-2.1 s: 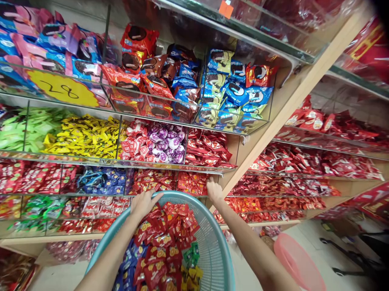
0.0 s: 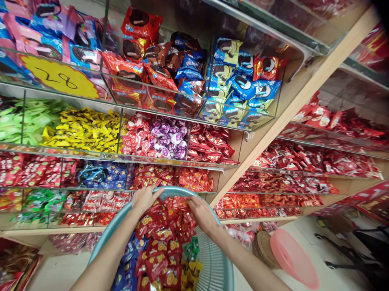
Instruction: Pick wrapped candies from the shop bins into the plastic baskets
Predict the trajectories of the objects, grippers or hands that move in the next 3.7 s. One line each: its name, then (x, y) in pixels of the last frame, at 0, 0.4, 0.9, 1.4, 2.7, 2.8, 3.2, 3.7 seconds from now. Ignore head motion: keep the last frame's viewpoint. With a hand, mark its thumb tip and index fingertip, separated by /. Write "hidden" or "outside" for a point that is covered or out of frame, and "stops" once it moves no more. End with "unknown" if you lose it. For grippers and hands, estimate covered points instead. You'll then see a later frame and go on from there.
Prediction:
red candy packet: hidden hidden (192, 181) (195, 195) (204, 222) (203, 223) (189, 219) hidden
right hand: (191, 207)/(185, 205) (191, 180)/(191, 183) (189, 172)/(192, 177) (197, 186)/(198, 188) (208, 227)/(209, 231) (209, 228)/(209, 231) (194, 226)/(190, 226) (178, 203)/(172, 201)

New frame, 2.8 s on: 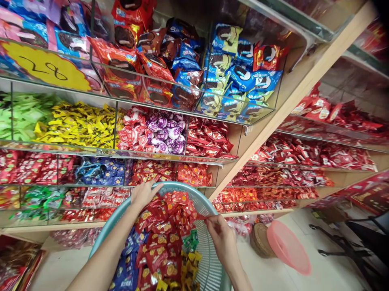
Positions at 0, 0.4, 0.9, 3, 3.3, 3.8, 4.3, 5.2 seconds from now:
red candy packet: (201, 217) (188, 213) hidden hidden hidden hidden hidden hidden
right hand: (207, 221)/(208, 224) (192, 219)/(189, 219) (177, 198)/(171, 196) unknown

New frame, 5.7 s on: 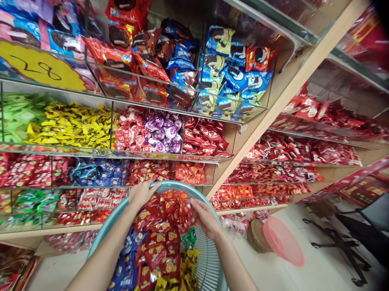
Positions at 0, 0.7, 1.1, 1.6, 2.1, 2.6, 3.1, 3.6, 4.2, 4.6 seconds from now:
red candy packet: (189, 209) (179, 214) hidden hidden hidden hidden hidden hidden hidden hidden
bunch of green candies: (188, 238) (188, 238) (188, 238) (188, 238) (191, 237) (193, 236) (195, 240) (197, 238) (198, 227) (194, 227)
left hand: (160, 184)/(153, 184) (160, 184)/(153, 184) (160, 183)/(154, 185) (160, 183)/(150, 185) (191, 238)/(199, 240) (186, 243)/(198, 239) (191, 249)/(196, 238) (197, 244)/(200, 239) (202, 235)/(202, 232) (204, 216)/(199, 227)
right hand: (192, 199)/(187, 204) (181, 212)/(179, 212) (199, 207)/(197, 201) (219, 266)/(216, 254) stops

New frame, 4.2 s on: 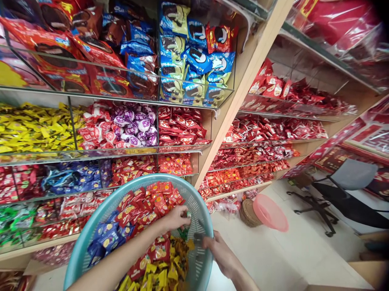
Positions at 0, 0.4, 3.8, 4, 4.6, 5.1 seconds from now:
teal plastic basket: (140, 241) (140, 241) hidden hidden (165, 216) (175, 222)
left hand: (189, 222)/(189, 219) (189, 204)/(185, 214) unknown

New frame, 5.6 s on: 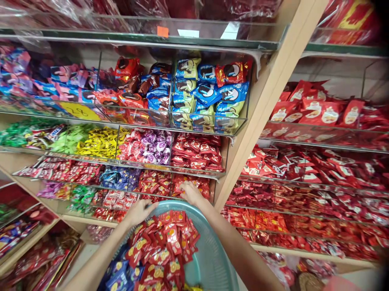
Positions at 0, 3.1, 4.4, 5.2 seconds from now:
teal plastic basket: (170, 259) (166, 244) stops
left hand: (156, 204)/(147, 211) (161, 192)/(152, 198) stops
right hand: (182, 194)/(179, 192) (194, 178)/(200, 175) (193, 205)/(192, 209) (183, 190)/(189, 187)

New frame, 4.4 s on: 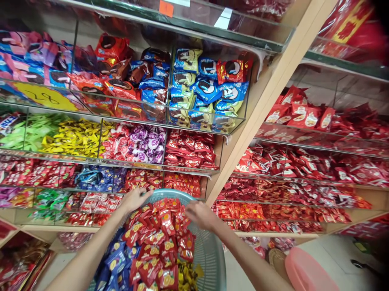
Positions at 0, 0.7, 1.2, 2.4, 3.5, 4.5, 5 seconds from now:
red candy packet: hidden hidden hidden hidden hidden (191, 195) (186, 216)
right hand: (187, 204)/(186, 208) (175, 188)/(181, 185) (174, 188)/(180, 185) (191, 236)/(199, 230) (189, 185)/(188, 185) (197, 190)/(197, 192) (189, 214)/(189, 216)

